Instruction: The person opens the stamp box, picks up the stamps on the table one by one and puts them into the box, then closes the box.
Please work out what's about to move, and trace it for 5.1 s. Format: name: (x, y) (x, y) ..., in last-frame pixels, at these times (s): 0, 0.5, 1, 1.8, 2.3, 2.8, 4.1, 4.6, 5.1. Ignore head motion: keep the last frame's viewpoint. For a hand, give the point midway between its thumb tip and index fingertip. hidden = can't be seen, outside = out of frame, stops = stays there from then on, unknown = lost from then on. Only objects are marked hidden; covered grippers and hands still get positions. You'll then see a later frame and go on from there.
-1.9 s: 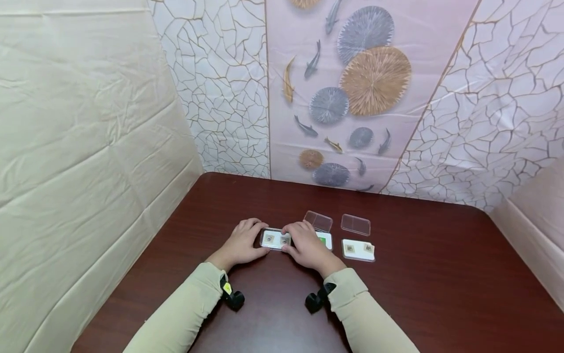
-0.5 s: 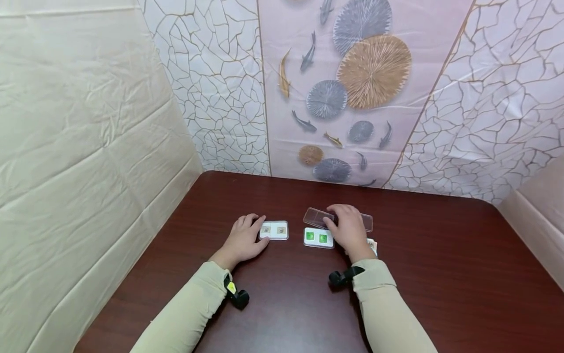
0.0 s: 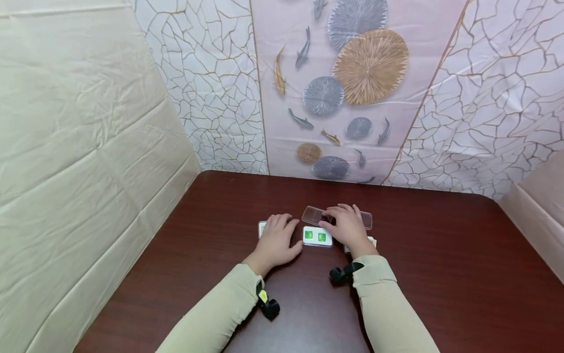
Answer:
clear plastic lid: (316, 216) (318, 215) (321, 213) (317, 235) (319, 235) (315, 235) (316, 233) (324, 238) (324, 238)
left hand: (304, 229) (314, 235) (315, 234) (313, 233) (315, 233) (314, 234) (314, 234) (320, 234) (341, 240)
right hand: (326, 218) (326, 217) (328, 218) (321, 238) (324, 236) (324, 237) (325, 234) (358, 215) (358, 216)

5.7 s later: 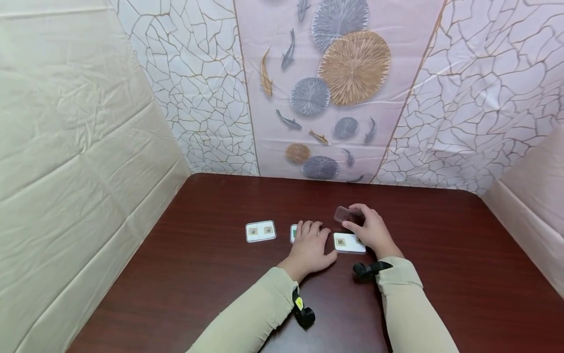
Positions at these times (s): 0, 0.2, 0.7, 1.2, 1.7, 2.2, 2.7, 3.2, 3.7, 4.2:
clear plastic lid: (348, 217) (348, 218) (344, 227) stops
right hand: (351, 214) (351, 218) (347, 227) stops

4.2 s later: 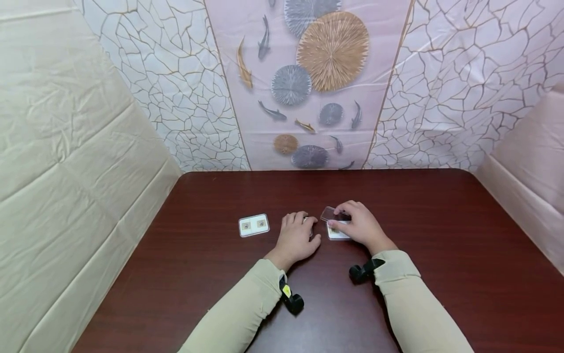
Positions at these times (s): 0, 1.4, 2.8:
clear plastic lid: (334, 216) (342, 227) hidden

